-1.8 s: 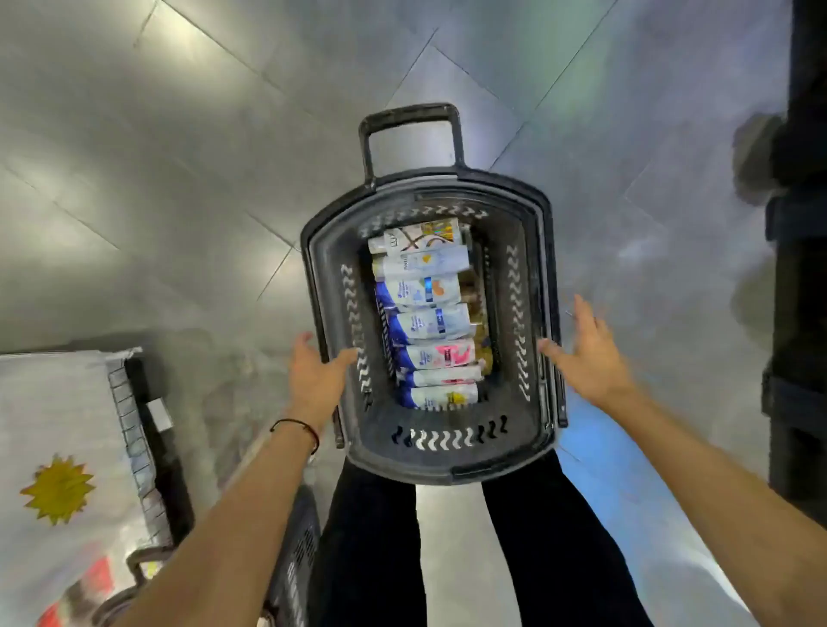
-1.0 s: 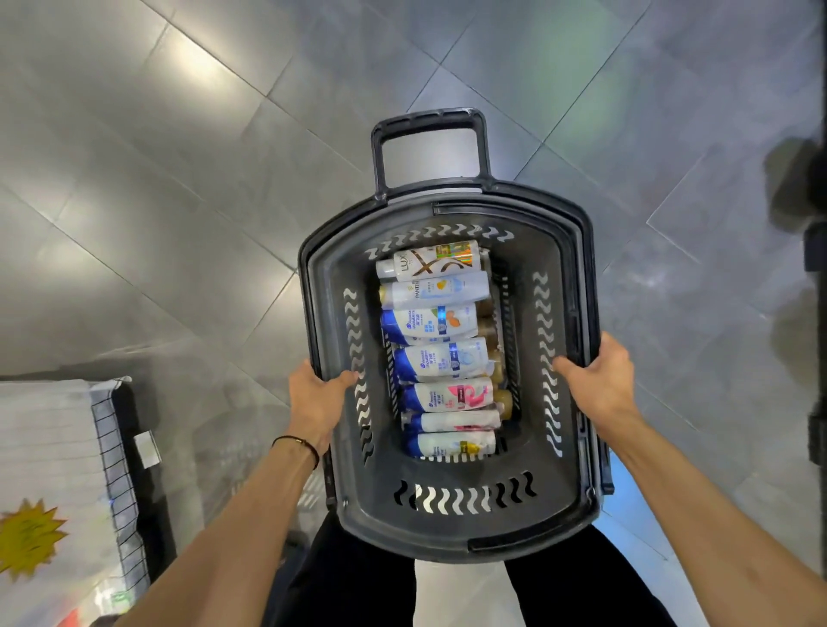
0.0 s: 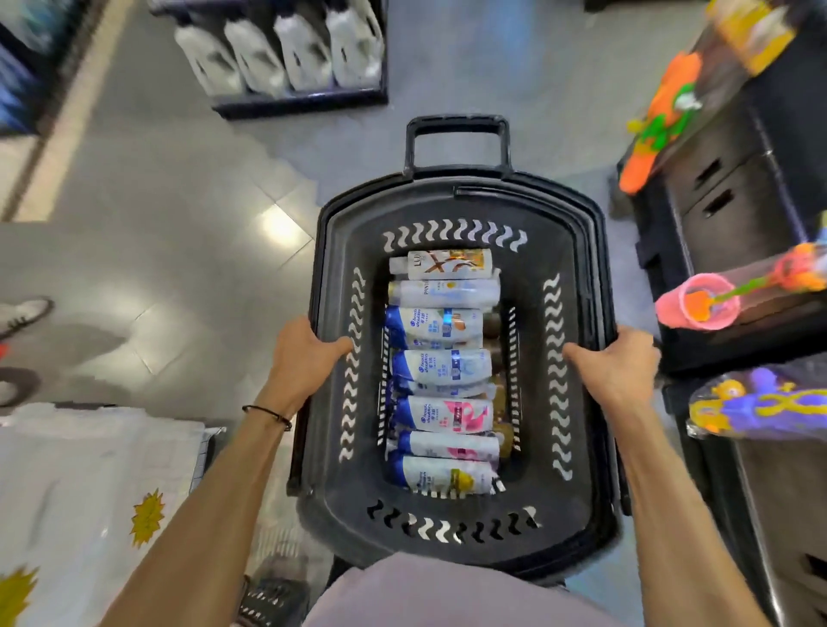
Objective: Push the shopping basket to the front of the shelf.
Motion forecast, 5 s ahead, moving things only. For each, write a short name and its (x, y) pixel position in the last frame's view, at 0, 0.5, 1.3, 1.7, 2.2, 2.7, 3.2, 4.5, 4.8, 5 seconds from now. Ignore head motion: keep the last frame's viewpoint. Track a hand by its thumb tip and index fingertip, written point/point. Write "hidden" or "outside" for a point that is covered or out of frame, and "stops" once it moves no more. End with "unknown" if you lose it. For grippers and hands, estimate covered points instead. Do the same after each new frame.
black plastic shopping basket: (455, 375) (511, 355) (507, 118) (511, 29) outside outside outside outside outside outside
white Pantene bottle with gold cap: (443, 292) (484, 244) (497, 50) outside outside outside outside outside outside outside
white and gold Lux bottle: (442, 264) (476, 207) (496, 25) outside outside outside outside outside outside outside
Head & Shoulders bottle with light blue label: (442, 366) (494, 341) (493, 117) (499, 33) outside outside outside outside (438, 9) (439, 11)
Head & Shoulders bottle with almond label: (434, 323) (478, 284) (487, 82) (494, 8) outside outside outside outside (434, 1) (434, 1)
Head & Shoulders bottle with pink label: (445, 414) (504, 405) (495, 168) (500, 77) outside outside outside (442, 11) (441, 24) (441, 26)
Head & Shoulders bottle with lemon label: (442, 474) (511, 489) (490, 216) (497, 114) outside outside outside (442, 30) (442, 43) (442, 44)
left hand: (353, 342)/(334, 347) (368, 313)/(358, 296) (402, 69)/(398, 51) outside outside outside outside outside outside outside
right hand: (569, 346)/(581, 340) (665, 284)/(687, 277) (634, 41)/(665, 53) outside outside outside outside outside outside outside

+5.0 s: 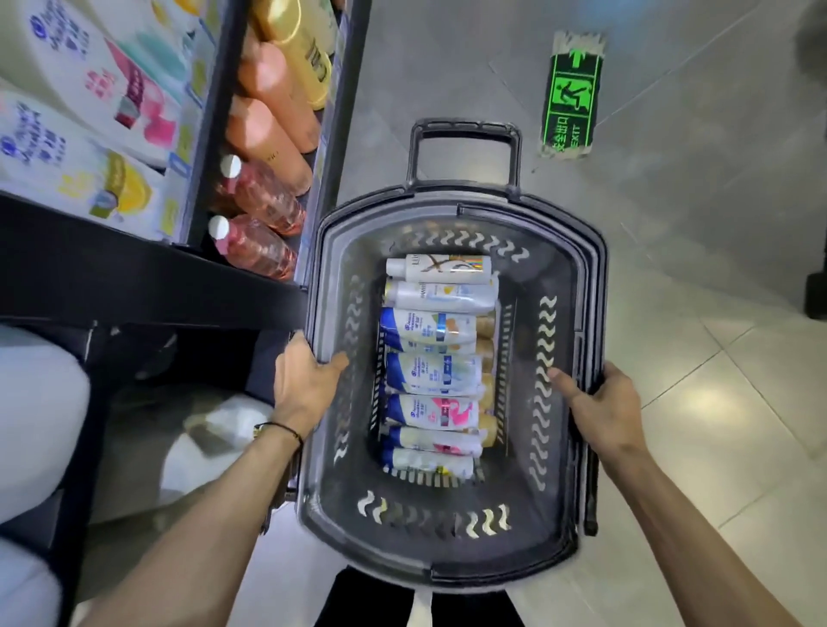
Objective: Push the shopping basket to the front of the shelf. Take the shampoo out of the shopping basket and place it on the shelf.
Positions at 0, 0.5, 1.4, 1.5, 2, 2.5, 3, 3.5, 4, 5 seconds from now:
black plastic shopping basket: (451, 388) (447, 372) stops
white Pantene bottle with gold cap: (441, 296) (440, 298) (440, 298) (440, 298) (440, 298) (440, 298) (440, 298) (440, 298) (428, 295) (421, 402)
left hand: (343, 355)/(318, 357) (338, 379)/(294, 349) unknown
right hand: (550, 369)/(572, 371) (581, 422)/(617, 390) unknown

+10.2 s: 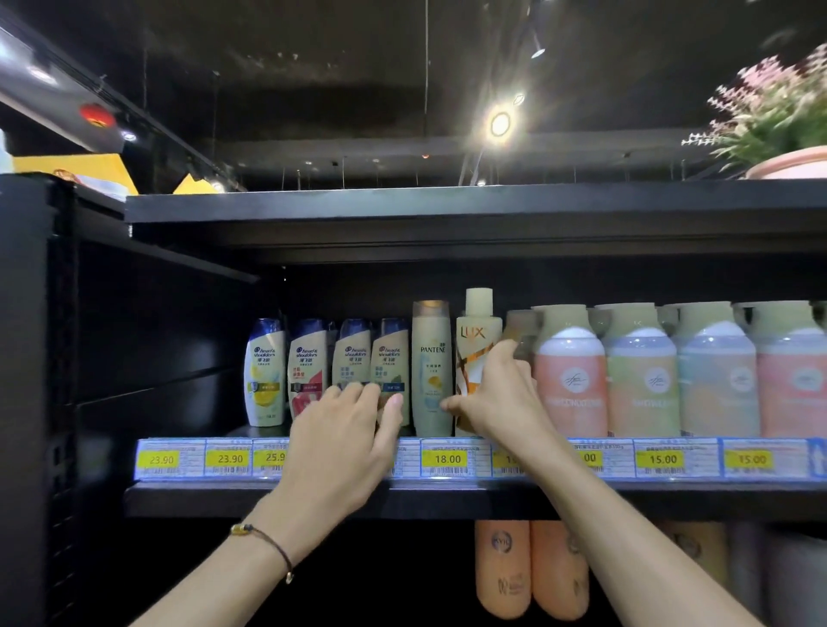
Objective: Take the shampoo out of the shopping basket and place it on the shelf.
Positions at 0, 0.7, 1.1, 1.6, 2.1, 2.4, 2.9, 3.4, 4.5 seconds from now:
left hand: (397, 392)/(375, 424) (393, 416)/(373, 454) (391, 416)/(370, 457) (391, 413)/(369, 456) (377, 514)/(354, 470) outside outside unknown
right hand: (436, 402)/(491, 359) (473, 399)/(492, 374) (470, 389)/(476, 384) (474, 389)/(482, 384) (498, 533)/(508, 489) outside outside unknown

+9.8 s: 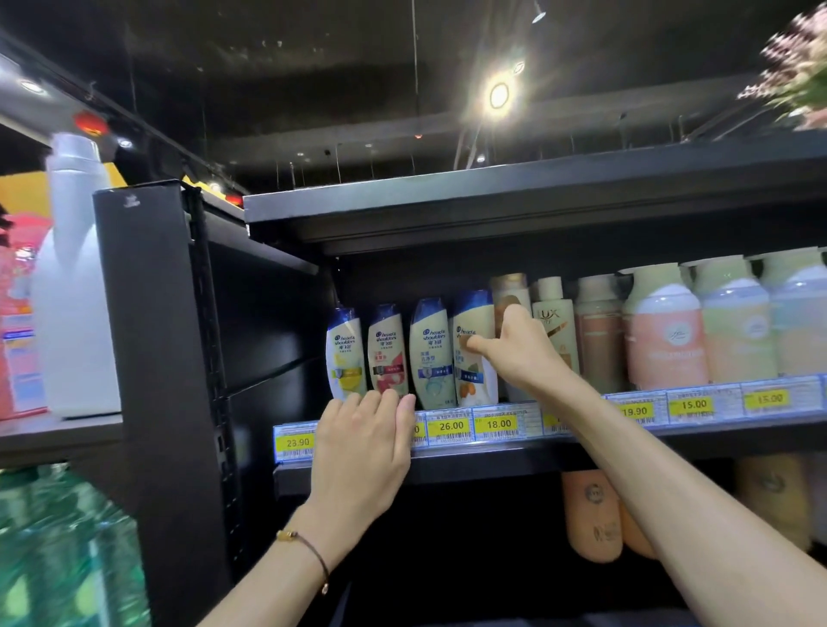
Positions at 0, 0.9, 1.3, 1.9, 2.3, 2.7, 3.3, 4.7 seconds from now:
left hand: (404, 397)/(393, 427) (401, 396)/(388, 427) (400, 397)/(390, 428) (294, 576)/(295, 526) outside outside unknown
right hand: (469, 336)/(491, 337) (471, 342)/(473, 286) (474, 339)/(489, 324) (409, 545)/(424, 479) outside outside unknown

